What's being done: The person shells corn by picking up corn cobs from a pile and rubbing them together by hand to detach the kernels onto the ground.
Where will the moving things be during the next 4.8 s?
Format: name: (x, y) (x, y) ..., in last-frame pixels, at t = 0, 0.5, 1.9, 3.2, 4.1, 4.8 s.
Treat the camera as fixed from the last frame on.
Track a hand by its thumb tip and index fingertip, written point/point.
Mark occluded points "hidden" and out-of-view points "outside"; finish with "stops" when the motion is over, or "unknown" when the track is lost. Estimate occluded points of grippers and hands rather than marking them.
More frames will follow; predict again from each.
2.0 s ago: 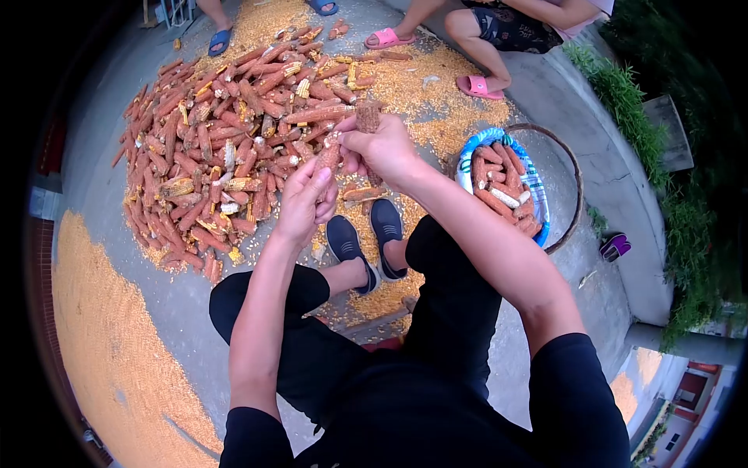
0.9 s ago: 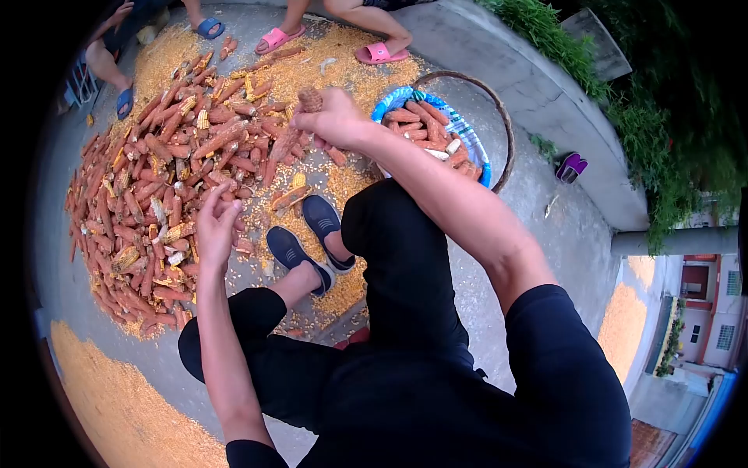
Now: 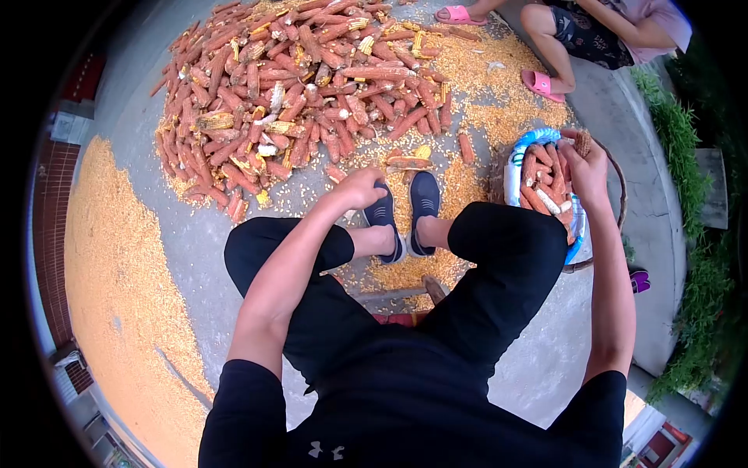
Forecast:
dark brown bare corn cob: (582, 143) (508, 117) (443, 135) (391, 119) (599, 247) (566, 167)
long red cob with a few kernels: (376, 73) (376, 73) (366, 109) (315, 113) (592, 230) hidden
left hand: (385, 193)/(381, 180) (371, 127)/(365, 110) (331, 51)/(340, 61) (277, 78)/(293, 81) (331, 89)/(342, 89) (362, 140)/(363, 142)
right hand: (560, 143)/(562, 136) (485, 118)/(487, 113) (419, 149)/(417, 133) (368, 140)/(386, 151) (595, 235)/(593, 238) (553, 163)/(555, 154)

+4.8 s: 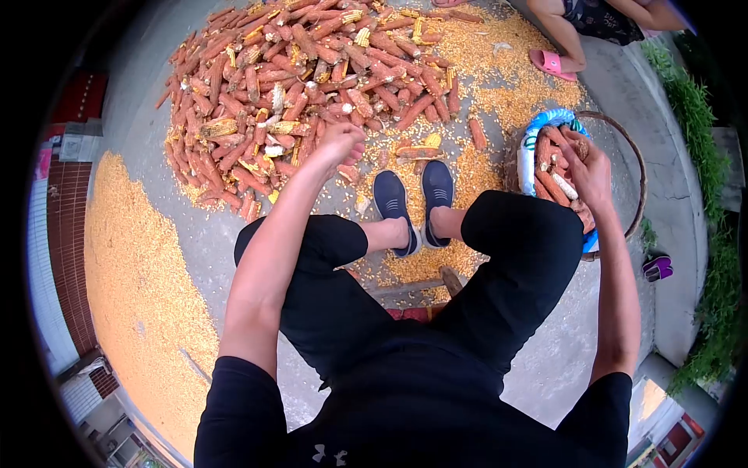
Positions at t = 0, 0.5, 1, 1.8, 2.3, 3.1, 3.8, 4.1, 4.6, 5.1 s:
dark brown bare corn cob: (579, 150) (499, 116) (499, 98) (484, 98) (501, 100) (568, 155) (597, 176) (582, 100) (420, 115) (391, 97)
long bare red corn cob: hidden hidden hidden (406, 55) (425, 99) (529, 109) hidden hidden hidden hidden
red cob with yellow kernel patches: hidden hidden hidden (400, 131) (393, 155) (340, 76) (334, 104) (349, 113) (347, 116) (349, 103)
left hand: (363, 134)/(365, 136) (344, 101)/(337, 106) (383, 72)/(378, 80) (392, 111)/(415, 101) (404, 135)/(407, 112) (349, 92)/(341, 55) (319, 90)/(348, 86) (333, 94)/(363, 97) (346, 111)/(369, 96) (367, 123)/(366, 97)
right hand: (564, 145)/(566, 136) (477, 115)/(476, 98) (480, 99)/(477, 83) (462, 59)/(448, 50) (470, 76)/(461, 69) (557, 126)/(557, 107) (592, 154)/(595, 150) (598, 73)/(588, 69) (395, 85)/(388, 97) (373, 70)/(368, 76)

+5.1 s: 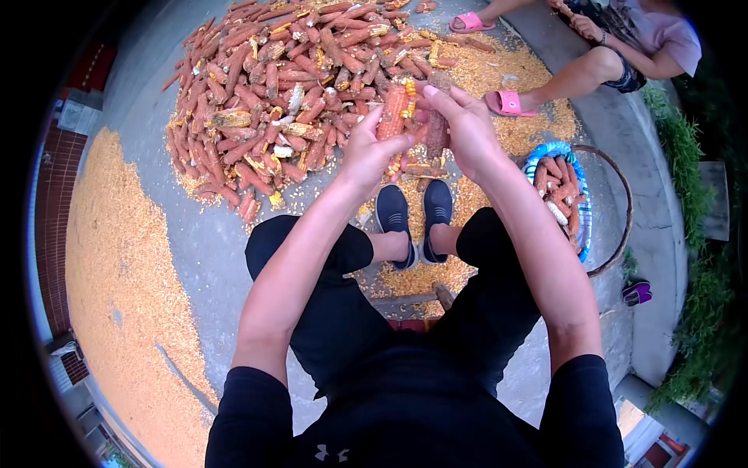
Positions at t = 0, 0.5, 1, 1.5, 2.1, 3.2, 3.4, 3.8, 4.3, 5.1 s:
dark brown bare corn cob: (437, 117) (435, 99) (456, 117) (450, 95) (458, 115) (463, 111) stops
red cob with yellow kernel patches: (395, 115) (418, 136) (421, 118) (430, 130) (422, 135) (423, 122) (426, 124) (417, 135) (414, 135) (421, 123)
left hand: (411, 137)/(410, 112) (440, 150)/(432, 110) (425, 128)/(439, 112) (438, 150)/(432, 127) (416, 126)/(450, 129) (435, 134)/(432, 128) (432, 133)/(436, 135) (415, 121)/(445, 133) (414, 120)/(441, 133) (428, 131)/(433, 131)
right hand: (428, 90)/(418, 93) (417, 94)/(428, 74) (456, 73)/(434, 86) (438, 84)/(437, 75) (462, 68)/(437, 82) (446, 86)/(439, 94) (449, 90)/(445, 98) (449, 88)/(444, 89) (446, 95)/(442, 92) (446, 92)/(440, 95)

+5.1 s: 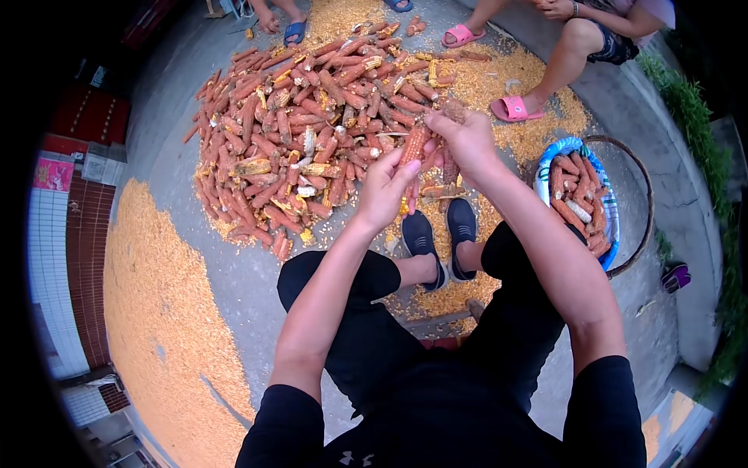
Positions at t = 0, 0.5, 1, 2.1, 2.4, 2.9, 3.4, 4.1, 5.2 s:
dark brown bare corn cob: (451, 136) (451, 143) (446, 125) (407, 187) (404, 196) (397, 140) (386, 148) (383, 154) (588, 239)
red cob with yellow kernel patches: (411, 152) (403, 166) (393, 161) (370, 171) (364, 174) (319, 167) (333, 165) (317, 170) (604, 197)
left hand: (418, 159)/(425, 157) (398, 149)/(430, 159) (383, 145)/(415, 156) (350, 135)/(346, 148) (345, 135)/(338, 153) (270, 135)/(279, 154) (299, 134)/(300, 153) (296, 134)/(293, 152) (345, 134)/(357, 128)
right hand: (427, 118)/(425, 122) (428, 116)/(421, 114) (430, 134)/(430, 126) (377, 165)/(380, 173) (371, 161)/(367, 175) (377, 146)/(384, 143) (357, 149)/(360, 150) (365, 173)/(362, 174) (606, 204)/(600, 208)

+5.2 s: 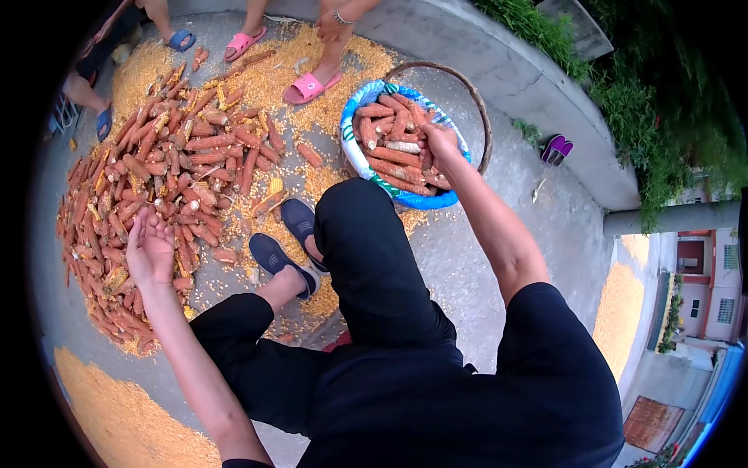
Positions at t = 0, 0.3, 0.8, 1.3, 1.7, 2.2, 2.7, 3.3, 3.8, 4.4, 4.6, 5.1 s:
dark brown bare corn cob: (419, 168) (450, 166) (364, 106) (268, 124) (290, 108) (274, 102) (246, 165) (280, 141) (446, 131) (459, 132) (463, 132) (460, 109)
red cob with yellow kernel patches: (421, 119) (426, 135) hidden hidden hidden hidden hidden hidden hidden hidden hidden hidden
tapered bare red corn cob: (248, 171) (248, 171) (248, 171) (248, 171) (248, 171) (256, 185) (189, 170) (255, 119) (427, 117) (457, 144) (452, 111) (431, 123)
shorter bare red corn cob: hidden hidden hidden hidden hidden (246, 187) (203, 166) (233, 137) (441, 147) hidden hidden hidden
left hand: (139, 219)/(146, 207) (144, 224)/(151, 214) (172, 233)/(173, 231) (227, 231)/(219, 225) (252, 180)/(235, 165) (256, 199)/(242, 188) (177, 184)/(203, 164) (230, 192)/(216, 162) (194, 197)/(199, 187) unknown
right hand: (423, 126)/(418, 133) (441, 151)/(453, 162) (347, 108)/(357, 99) (254, 134)/(259, 118) (279, 122)/(280, 116) (262, 112)/(264, 108) (201, 157)/(222, 167) (238, 113)/(225, 117) (414, 112)/(426, 118) (446, 141)/(462, 135) (446, 123)/(464, 108) (457, 114)/(463, 108)

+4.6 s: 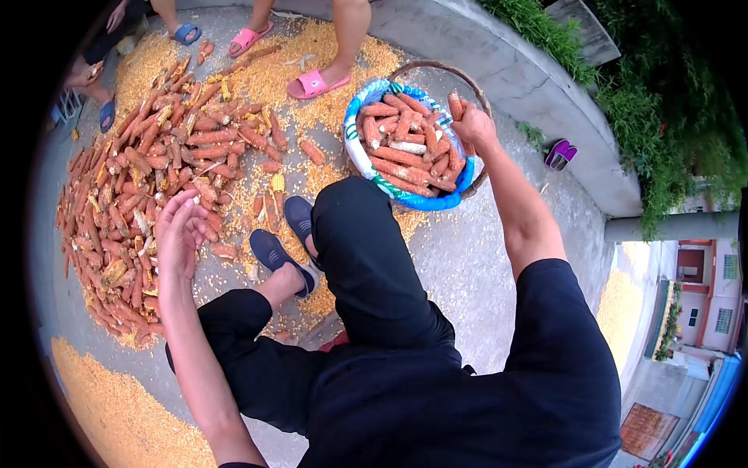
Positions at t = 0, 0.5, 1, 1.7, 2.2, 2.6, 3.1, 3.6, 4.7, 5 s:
dark brown bare corn cob: (467, 135) (466, 111) (311, 99) (211, 192) (243, 155) (229, 162) (219, 172) (188, 183) (165, 216) (168, 212)
tapered bare red corn cob: (457, 112) (436, 124) hidden hidden hidden hidden hidden hidden hidden hidden
thick bare red corn cob: hidden hidden hidden hidden hidden (113, 244) (108, 204) (184, 172) (149, 222) (153, 222)
long reddish corn cob: hidden hidden hidden hidden hidden (123, 224) (141, 213) (225, 236) (213, 254) (211, 253)
left hand: (190, 198)/(194, 190) (192, 201)/(196, 194) (228, 257)/(228, 251) (132, 239)/(126, 246) (110, 206)/(107, 226) (130, 240)/(122, 234) (138, 225)/(131, 214) (226, 217)/(221, 195) (203, 226)/(214, 215) (203, 227)/(212, 215)
right hand: (451, 124)/(470, 110) (462, 116)/(469, 110) (305, 109)/(290, 79) (213, 198)/(192, 186) (245, 161)/(228, 148) (233, 164)/(212, 151) (206, 181)/(203, 167) (170, 210)/(173, 172) (161, 234)/(149, 208) (167, 222)/(150, 207)

